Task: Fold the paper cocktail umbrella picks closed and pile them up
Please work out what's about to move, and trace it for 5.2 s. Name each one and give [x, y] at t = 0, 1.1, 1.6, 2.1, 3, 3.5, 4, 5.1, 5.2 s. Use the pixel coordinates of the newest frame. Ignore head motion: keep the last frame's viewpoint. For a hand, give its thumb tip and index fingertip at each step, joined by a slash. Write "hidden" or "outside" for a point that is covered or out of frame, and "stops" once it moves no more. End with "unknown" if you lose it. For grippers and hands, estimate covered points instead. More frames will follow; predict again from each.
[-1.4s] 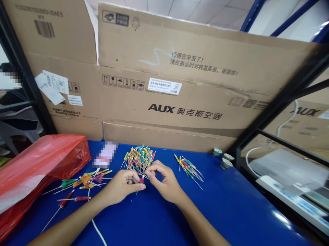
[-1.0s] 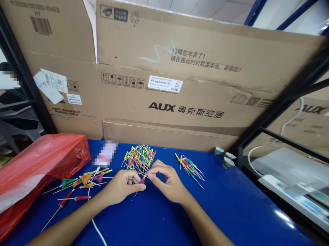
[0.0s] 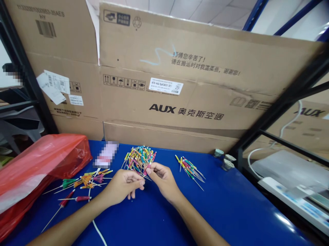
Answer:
pink paper cocktail umbrella: [147, 170] [148, 169] [187, 159] [187, 163] hidden hidden hidden hidden hidden
yellow paper cocktail umbrella: hidden hidden hidden hidden [140, 168] [149, 173] [141, 166] [143, 173] [144, 172]
left hand: [144, 180]/[144, 183] [144, 180]/[145, 179] [140, 172]/[141, 172] [140, 174]/[141, 174] [141, 174]/[141, 173] [142, 178]/[142, 176] [138, 171]/[138, 171] [144, 179]/[145, 179] [144, 179]/[145, 178]
right hand: [147, 169]/[147, 170] [147, 171]/[147, 176] [185, 158]/[186, 161] [157, 161]/[158, 164] [142, 180]/[144, 184] [145, 176]/[144, 174] [153, 167]/[153, 169] [146, 176]/[146, 178] [147, 176]/[147, 179]

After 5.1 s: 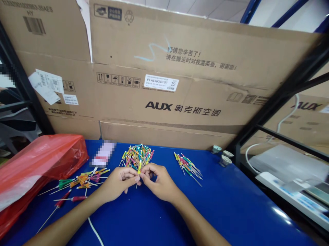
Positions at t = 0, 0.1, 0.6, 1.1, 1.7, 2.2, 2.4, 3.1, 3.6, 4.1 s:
yellow paper cocktail umbrella: [139, 171] [140, 170] [138, 165] [139, 165] [135, 165] [139, 174] [139, 175] [139, 172] [142, 171] [132, 171]
left hand: [140, 178]/[142, 177] [140, 177]/[142, 176] [137, 170]/[139, 174] [136, 170]/[138, 174] [137, 169]/[139, 171] [136, 179]/[134, 184] [134, 180]/[133, 187] [141, 179]/[142, 182] [143, 181]/[143, 183] [132, 164]/[133, 165]
right hand: [142, 174]/[142, 176] [143, 174]/[143, 177] [144, 171]/[143, 172] [146, 169]/[146, 173] [139, 171]/[134, 167] [140, 175]/[137, 170] [141, 175]/[137, 171] [142, 173]/[139, 175] [143, 172]/[139, 174] [136, 175]/[134, 176]

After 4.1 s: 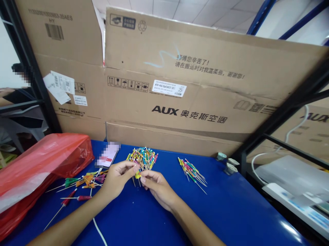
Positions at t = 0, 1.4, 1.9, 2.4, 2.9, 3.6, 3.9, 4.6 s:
yellow paper cocktail umbrella: [138, 174] [136, 167] [141, 179] [143, 181] [142, 180] [146, 171] stops
left hand: [138, 167]/[139, 168] [139, 172]/[137, 171] [143, 184]/[141, 183] [145, 186]/[143, 186] [145, 185]/[144, 184] [144, 182]/[144, 184] stops
right hand: [141, 178]/[139, 179] [145, 183]/[144, 184] [149, 174]/[147, 176] [149, 174]/[147, 176] [144, 179]/[144, 178] [147, 173]/[145, 177] [148, 172]/[146, 175] [145, 175]/[144, 179]

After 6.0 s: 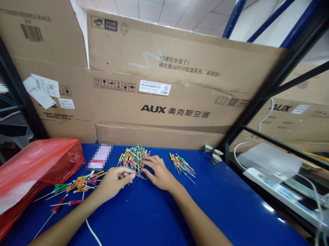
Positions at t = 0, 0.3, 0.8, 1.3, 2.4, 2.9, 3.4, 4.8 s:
orange paper cocktail umbrella: hidden hidden hidden [132, 167] [133, 167] [136, 172] [135, 168] [138, 171]
left hand: [135, 174]/[136, 173] [135, 174]/[136, 174] [134, 174]/[136, 173] [133, 171]/[132, 173] [132, 170]/[133, 173] [137, 180]/[139, 179] [134, 174]/[138, 175] [135, 176]/[133, 185]
right hand: [145, 169]/[140, 162] [146, 168]/[139, 164] [146, 166]/[140, 164] [140, 173]/[138, 173] [138, 187]/[136, 186] [139, 173]/[140, 177] [140, 170]/[139, 172] [138, 175]/[136, 165]

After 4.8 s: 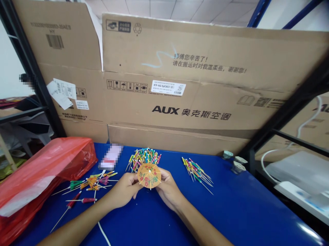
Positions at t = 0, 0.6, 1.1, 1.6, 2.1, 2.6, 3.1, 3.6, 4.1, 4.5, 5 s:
orange paper cocktail umbrella: [149, 176] [148, 174] [145, 177] [142, 174] [139, 169] [144, 178] [146, 180] [146, 178] [152, 172] [151, 173] [148, 175]
left hand: [146, 180]/[143, 190] [148, 179]/[150, 185] [142, 171]/[144, 166] [146, 178]/[146, 177] [141, 172]/[139, 174] [146, 182]/[143, 184] [147, 185]/[145, 187] [147, 184]/[147, 183] stops
right hand: [149, 180]/[147, 169] [148, 177]/[148, 179] [146, 177]/[145, 183] [143, 182]/[141, 189] [153, 191]/[148, 191] [152, 173]/[149, 174] [153, 175]/[149, 173] [147, 178]/[147, 178] [151, 172]/[151, 174] [152, 171]/[152, 171] [150, 176]/[149, 178]

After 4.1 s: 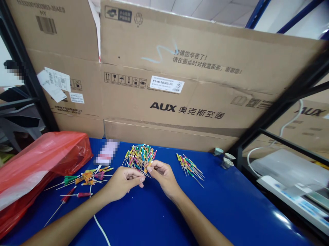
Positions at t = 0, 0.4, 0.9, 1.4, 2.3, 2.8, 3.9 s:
orange paper cocktail umbrella: [149, 167] [147, 168] [145, 169] [146, 168] [167, 153] [186, 156] hidden
left hand: [144, 177]/[146, 179] [144, 176]/[145, 179] [144, 177]/[144, 180] [144, 177]/[145, 180] [141, 174]/[141, 170] [142, 173]/[142, 173] [143, 176]/[143, 177]
right hand: [148, 167]/[147, 169] [149, 166]/[149, 166] [146, 170]/[146, 173] [146, 169]/[147, 173] [165, 154]/[162, 154] [182, 154]/[181, 153] [157, 165]/[152, 159]

